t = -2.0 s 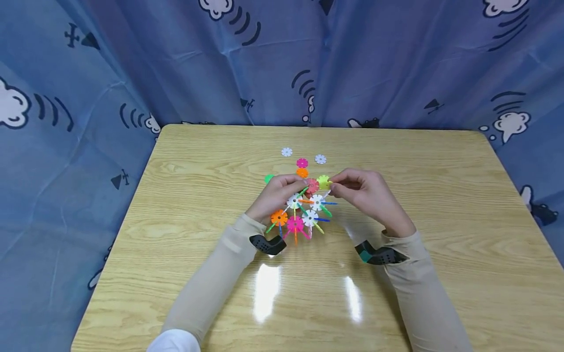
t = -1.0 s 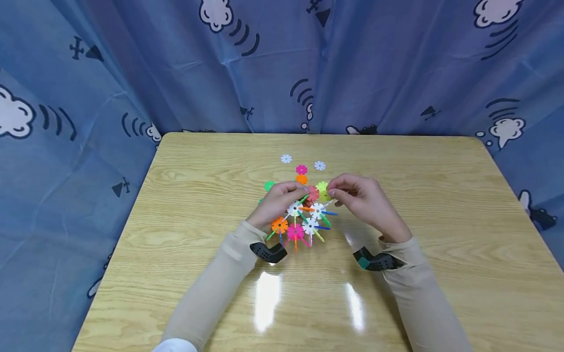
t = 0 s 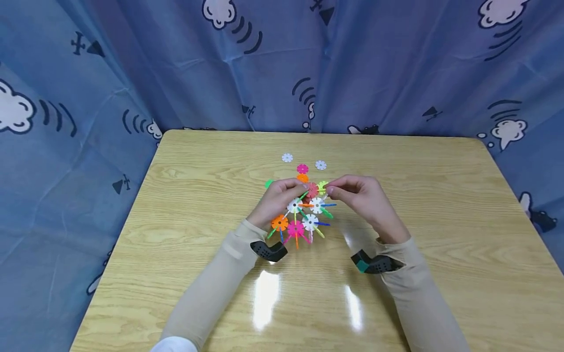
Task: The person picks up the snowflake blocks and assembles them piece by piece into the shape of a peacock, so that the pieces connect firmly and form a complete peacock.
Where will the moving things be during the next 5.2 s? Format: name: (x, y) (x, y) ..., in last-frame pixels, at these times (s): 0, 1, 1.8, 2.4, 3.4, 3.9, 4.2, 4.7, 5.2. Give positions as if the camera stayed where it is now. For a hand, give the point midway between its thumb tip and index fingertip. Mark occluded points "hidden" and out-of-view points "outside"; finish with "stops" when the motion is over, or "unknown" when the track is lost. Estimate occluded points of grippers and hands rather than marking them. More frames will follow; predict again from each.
multicolored snowflake block assembly: (302, 214) (302, 215) (304, 217) (314, 208) (286, 191) (282, 223) (287, 216) stops
yellow snowflake block: (323, 187) (320, 185) (322, 184) (338, 188) (308, 169) (304, 203) (311, 197) (313, 201) (314, 201)
yellow snowflake block: hidden hidden hidden hidden (324, 186) (323, 194) (315, 187) (314, 191) (313, 192)
left hand: (318, 191) (318, 189) (324, 193) (319, 196) (291, 176) (293, 202) (300, 196) stops
right hand: (336, 188) (329, 190) (330, 196) (340, 183) (328, 188) (331, 194) (326, 187) (326, 189) (324, 191)

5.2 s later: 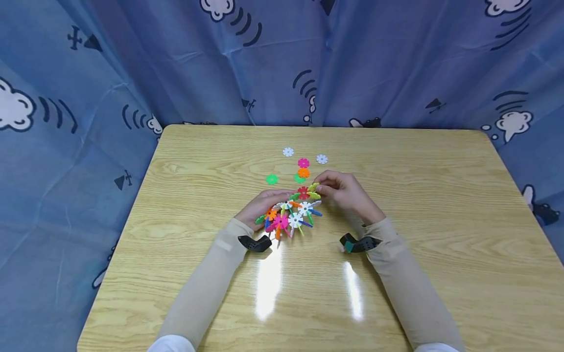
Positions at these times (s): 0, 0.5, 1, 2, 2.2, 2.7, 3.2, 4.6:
multicolored snowflake block assembly: (288, 212) (289, 218) (289, 216) (288, 216) (288, 216) stops
yellow snowflake block: (315, 197) (314, 199) (312, 196) (311, 195) (311, 195) (315, 202) (317, 208) hidden
yellow snowflake block: (314, 187) (310, 190) (309, 189) (308, 187) (309, 188) (313, 194) (316, 201) hidden
yellow snowflake block: hidden hidden hidden (326, 186) (330, 188) (312, 185) (311, 194) hidden
right hand: (325, 186) (322, 190) (322, 187) (336, 187) (338, 188) (321, 184) (320, 189) (310, 194)

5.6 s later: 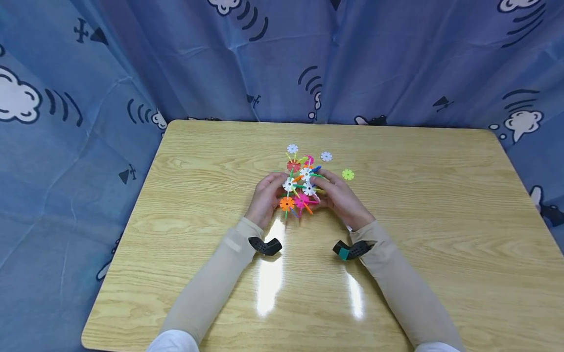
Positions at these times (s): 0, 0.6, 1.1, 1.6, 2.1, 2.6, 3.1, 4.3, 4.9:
multicolored snowflake block assembly: (300, 186) (350, 180) (399, 186) (403, 190) (408, 190) stops
yellow snowflake block: (348, 174) (348, 174) (348, 174) (348, 174) (348, 174) (348, 174) (348, 174) (347, 174) (307, 177)
teal snowflake block: hidden hidden hidden hidden hidden hidden hidden (270, 192) (284, 182)
left hand: (298, 176) (301, 180) (301, 183) (301, 183) (302, 184) (301, 184) (290, 177) (283, 193) (294, 185)
right hand: (318, 176) (367, 168) (413, 175) (419, 175) (427, 175) (429, 177) (428, 159) (352, 175) (317, 182)

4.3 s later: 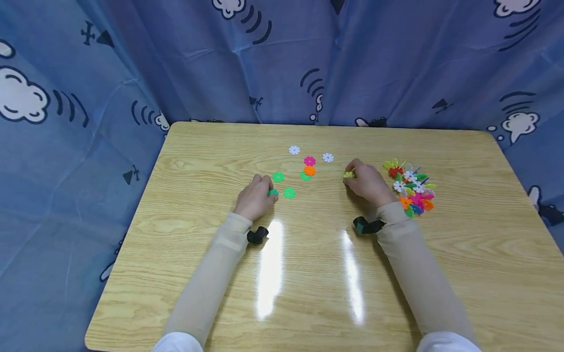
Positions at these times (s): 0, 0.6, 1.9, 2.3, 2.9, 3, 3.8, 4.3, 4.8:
yellow snowflake block: (349, 175) (310, 177) (305, 177) (304, 177) (290, 168) stops
teal snowflake block: (273, 193) (288, 182) (294, 177) (296, 181) (281, 173) stops
green snowflake block: (289, 194) (289, 194) hidden hidden (289, 193) (291, 198) (290, 177) (286, 178) (284, 182)
left hand: (285, 193) (297, 185) (305, 183) (305, 185) (287, 176) (288, 176) (293, 176) stops
right hand: (353, 176) (320, 182) (314, 184) (312, 180) (298, 194) (300, 196) (300, 185) (295, 186) (316, 176)

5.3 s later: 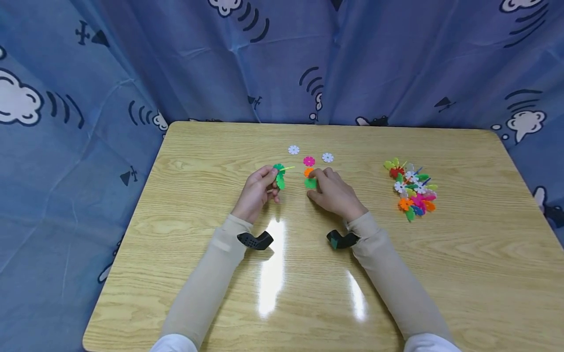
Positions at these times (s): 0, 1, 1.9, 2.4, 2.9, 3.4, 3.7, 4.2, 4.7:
green snowflake block: (310, 184) (314, 194) (293, 183) (293, 182) (293, 181) (290, 182) (290, 181) (291, 181) (295, 178)
orange snowflake block: (308, 172) (308, 172) (308, 172) (308, 172) (308, 172) (308, 172) (309, 173) (309, 174) (312, 187)
right hand: (318, 186) (323, 196) (302, 184) (303, 184) (302, 185) (301, 185) (307, 179) (322, 183) (322, 187)

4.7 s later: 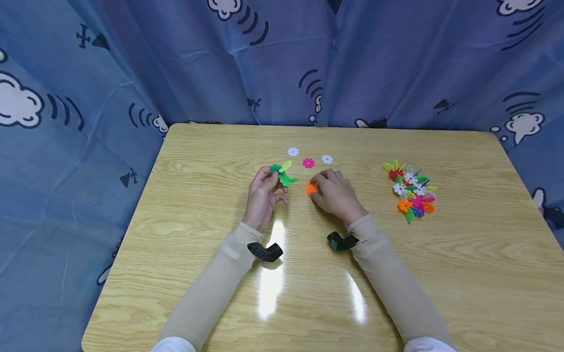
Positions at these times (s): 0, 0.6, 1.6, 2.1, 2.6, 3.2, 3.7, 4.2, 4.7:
yellow snowflake block: (285, 165) (278, 162) (285, 167) (289, 167) (289, 163) (287, 161) (286, 163) (293, 176) hidden
teal snowflake block: (276, 169) (272, 170) (277, 175) (280, 175) (281, 171) (277, 167) (277, 168) (282, 176) (285, 179)
green snowflake block: (293, 180) (290, 168) hidden hidden hidden hidden hidden hidden hidden
orange snowflake block: (311, 189) (302, 177) (301, 177) (302, 178) (298, 180) (289, 183) (291, 183) (287, 195) (289, 199)
left hand: (288, 172) (289, 170) (296, 172) (298, 175) (297, 175) (290, 171) (291, 173) (295, 177) (298, 182)
right hand: (321, 189) (308, 183) (306, 185) (305, 184) (304, 180) (304, 186) (303, 187) (307, 171) (303, 177)

